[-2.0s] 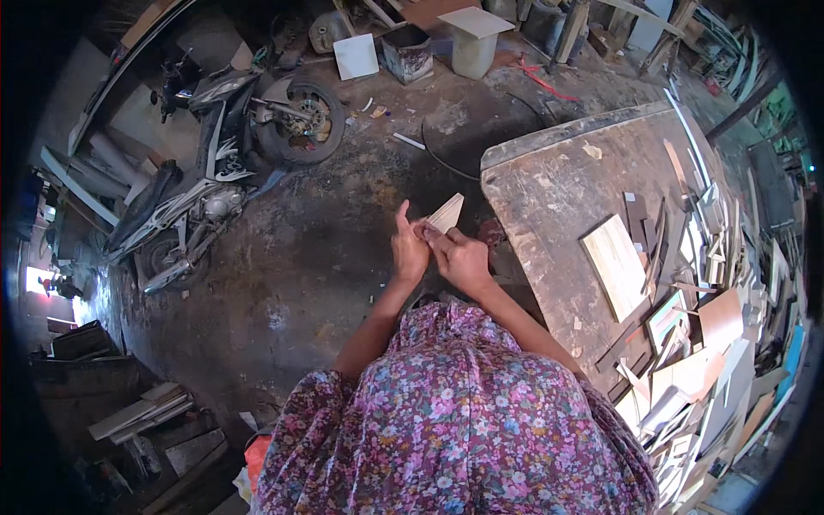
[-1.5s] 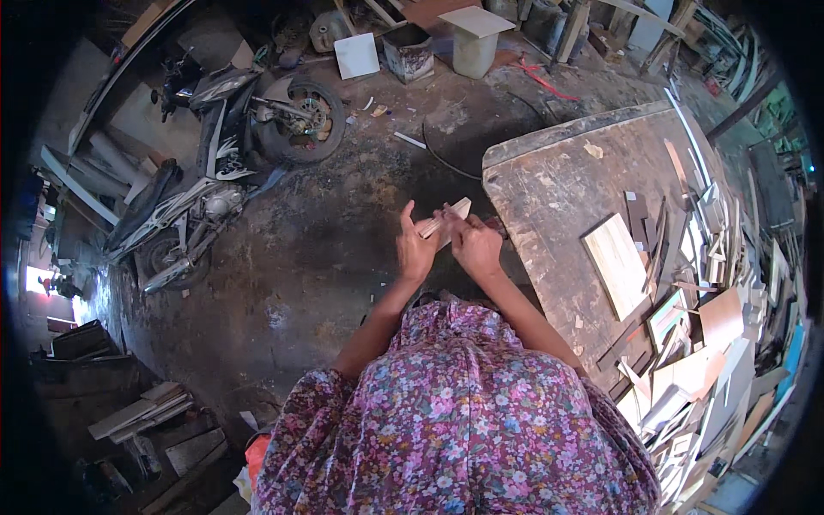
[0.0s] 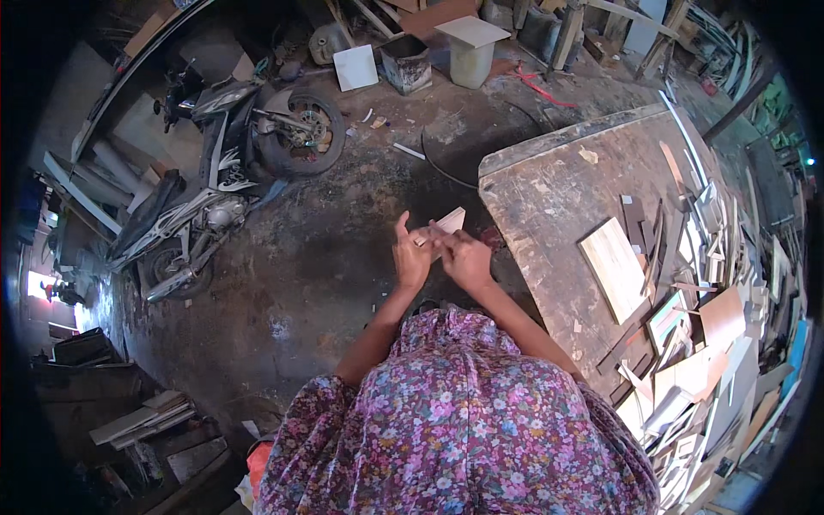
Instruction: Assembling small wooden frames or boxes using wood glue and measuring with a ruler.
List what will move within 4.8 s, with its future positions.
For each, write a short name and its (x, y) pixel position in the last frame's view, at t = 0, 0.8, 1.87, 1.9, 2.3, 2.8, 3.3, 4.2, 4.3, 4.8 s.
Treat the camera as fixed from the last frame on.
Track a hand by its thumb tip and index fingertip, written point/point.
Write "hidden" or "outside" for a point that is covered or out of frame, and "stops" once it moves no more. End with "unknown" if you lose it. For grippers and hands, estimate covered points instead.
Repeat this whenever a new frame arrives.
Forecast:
small light wooden board: (443, 228) (447, 241) (458, 240) (459, 238) (447, 235) (443, 232) (443, 231) (447, 229) (444, 229) (438, 221)
small piece of sandpaper: (435, 233) (463, 219) (486, 191) (487, 191) (459, 207) (443, 223) (444, 218) (456, 199) (449, 206) (429, 218)
left hand: (432, 240)/(405, 213) (442, 241)/(417, 212) (451, 245)/(434, 221) (454, 248)/(440, 223) (448, 245)/(442, 228) (445, 243)/(440, 231) (443, 241)/(439, 228) (443, 237)/(440, 223) (443, 236)/(440, 223) (436, 235)/(431, 225)
right hand: (447, 245)/(438, 235) (468, 224)/(465, 213) (482, 200)/(484, 184) (484, 200)/(486, 183) (470, 223)/(456, 202) (458, 238)/(439, 219) (460, 234)/(442, 215) (464, 214)/(455, 196) (459, 218)/(447, 202) (451, 232)/(436, 211)

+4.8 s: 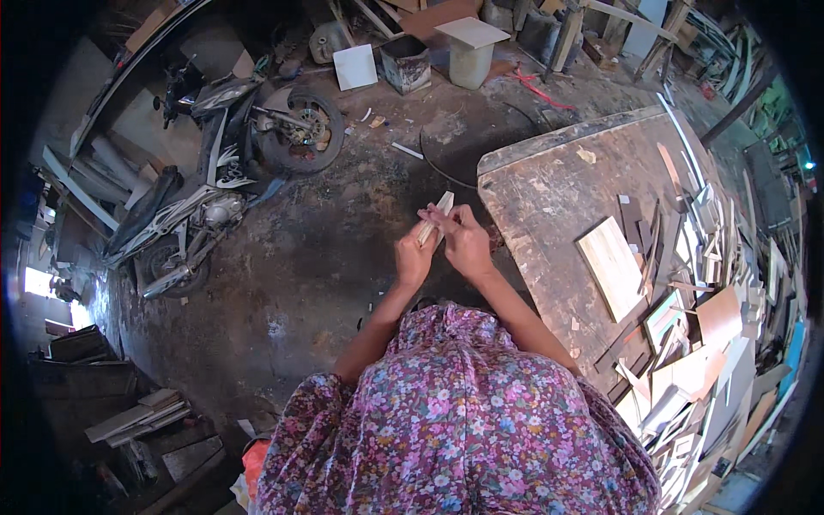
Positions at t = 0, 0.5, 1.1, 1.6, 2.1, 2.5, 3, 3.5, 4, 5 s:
small light wooden board: (436, 218) (448, 220) (446, 207) (444, 213) (451, 205) (434, 207) (403, 196) (390, 198) (421, 197) (427, 194)
small piece of sandpaper: (429, 214) (458, 191) (436, 207) (445, 202) (462, 176) (442, 177) (394, 194) (385, 193) (430, 167) (424, 189)
left hand: (435, 231)/(430, 222) (448, 230)/(442, 217) (442, 226)/(436, 213) (444, 225)/(440, 211) (449, 216)/(445, 201) (433, 217)/(430, 201) (399, 213)/(396, 201) (390, 211)/(387, 196) (423, 203)/(417, 187) (426, 208)/(422, 198)
right hand: (450, 228)/(435, 206) (471, 208)/(457, 187) (451, 223)/(439, 202) (456, 216)/(445, 197) (470, 189)/(464, 169) (451, 191)/(443, 173) (414, 215)/(396, 189) (409, 213)/(387, 188) (445, 186)/(434, 161) (433, 201)/(422, 181)

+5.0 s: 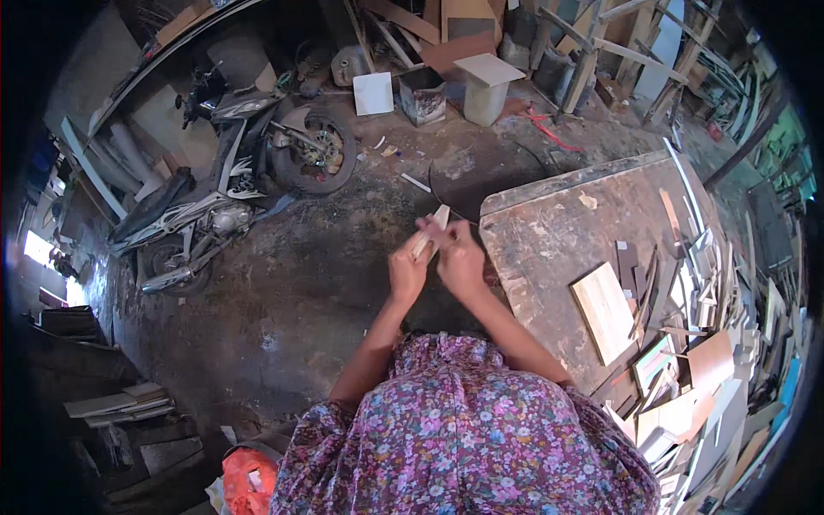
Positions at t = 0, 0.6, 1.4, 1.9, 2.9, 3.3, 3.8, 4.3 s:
small piece of sandpaper: (429, 228) (454, 199) (447, 196) (444, 196) (431, 208) (431, 207) (446, 194) (438, 199)
left hand: (429, 246)/(426, 235) (445, 239)/(437, 224) (438, 237)/(436, 222) (437, 228)/(434, 216) stops
right hand: (436, 240)/(427, 219) (465, 214)/(457, 195) (458, 209)/(453, 191) (452, 208)/(445, 190) (442, 223)/(437, 206) (447, 221)/(431, 202) (454, 205)/(447, 187) (443, 213)/(440, 195)

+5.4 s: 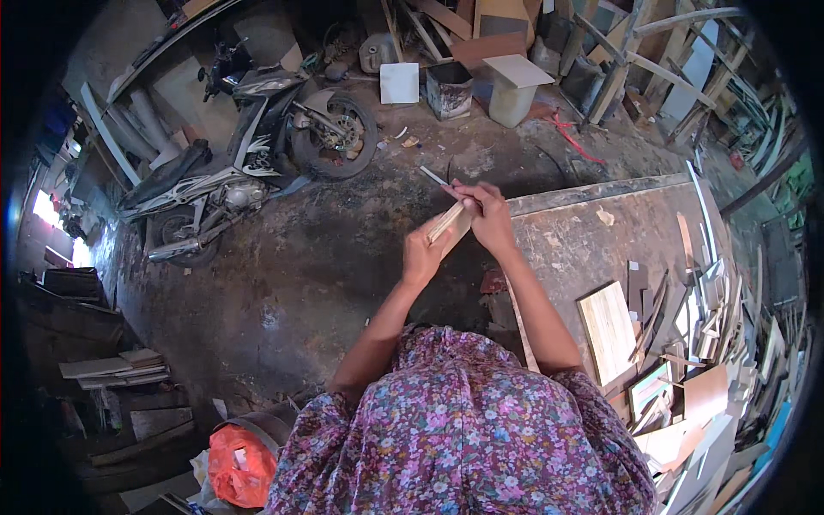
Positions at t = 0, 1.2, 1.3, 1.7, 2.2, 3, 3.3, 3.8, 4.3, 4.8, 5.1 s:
small piece of sandpaper: (455, 192) (443, 213) (427, 225) (428, 229) (449, 208) (450, 207) (426, 226) (452, 212) (439, 220) (426, 229) (427, 228)
left hand: (450, 230)/(446, 216) (442, 235)/(432, 238) (442, 237)/(436, 235) (439, 245)/(435, 237) (443, 238)/(438, 229) (443, 235)/(439, 234) (438, 239)/(436, 232) (443, 243)/(438, 239) stops
right hand: (472, 201)/(464, 188) (453, 229)/(446, 208) (446, 243)/(434, 221) (442, 247)/(433, 224) (457, 222)/(451, 201) (459, 225)/(451, 204) (440, 243)/(433, 220) (459, 226)/(453, 205) (447, 235)/(442, 212) (442, 247)/(433, 225) (442, 243)/(438, 221)

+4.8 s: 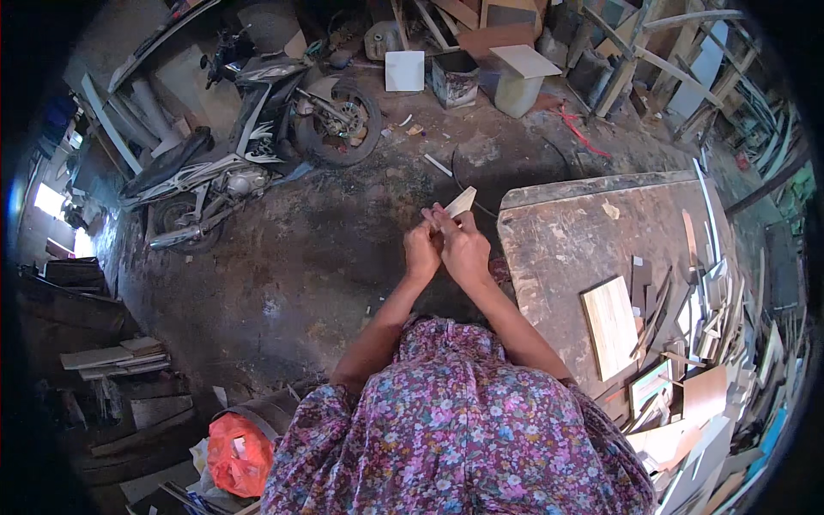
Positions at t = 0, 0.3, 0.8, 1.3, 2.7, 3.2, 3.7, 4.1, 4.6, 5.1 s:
small light wooden board: (456, 207) (459, 206) (461, 203) (454, 214) (451, 207) (452, 215) (452, 213) (453, 210) (451, 209) (426, 198)
small piece of sandpaper: (431, 216) (433, 215) (441, 207) (460, 192) (426, 217) (450, 201) (446, 204) (445, 202) (427, 218) (410, 195)
left hand: (444, 231)/(440, 229) (446, 231)/(444, 228) (446, 225)/(444, 221) (447, 224)/(445, 220) (437, 229)/(434, 227) (444, 228)/(442, 223) (441, 228)/(439, 225) (445, 226)/(441, 222) (438, 228)/(435, 226) (414, 218)/(410, 213)
right hand: (448, 235)/(439, 213) (448, 231)/(445, 208) (452, 223)/(445, 200) (460, 209)/(459, 186) (440, 234)/(433, 212) (458, 217)/(455, 195) (454, 221)/(448, 198) (454, 222)/(451, 197) (437, 235)/(429, 213) (423, 217)/(418, 192)

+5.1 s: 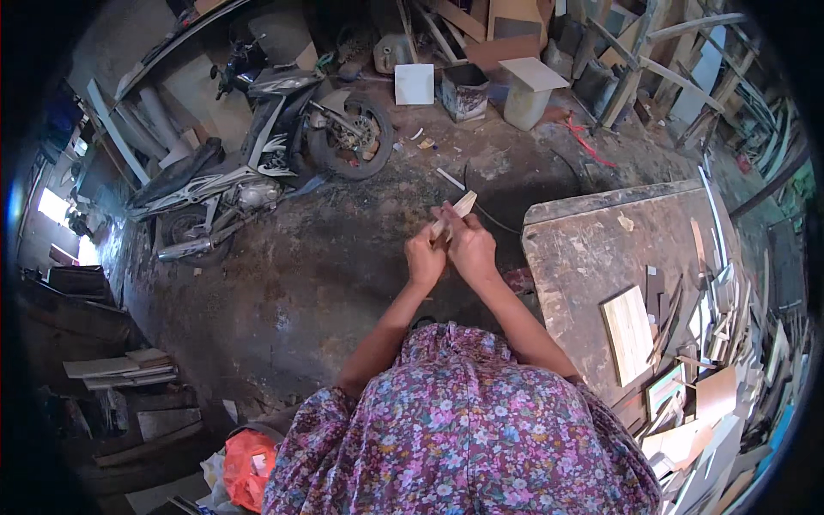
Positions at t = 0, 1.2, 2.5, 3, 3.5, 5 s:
small light wooden board: (455, 215) (428, 229) (445, 233) (447, 220) stops
small piece of sandpaper: (442, 212) (417, 227) (449, 213) (439, 211) (423, 220) (432, 220)
left hand: (443, 235)/(439, 230) (414, 248)/(412, 243) (437, 243)/(433, 239) (433, 238)/(430, 230) (437, 236)/(434, 229) (436, 232)/(431, 229)
right hand: (455, 234)/(449, 209) (422, 251)/(422, 229) (455, 230)/(455, 207) (445, 229)/(442, 208) (427, 239)/(420, 216) (436, 238)/(433, 213)

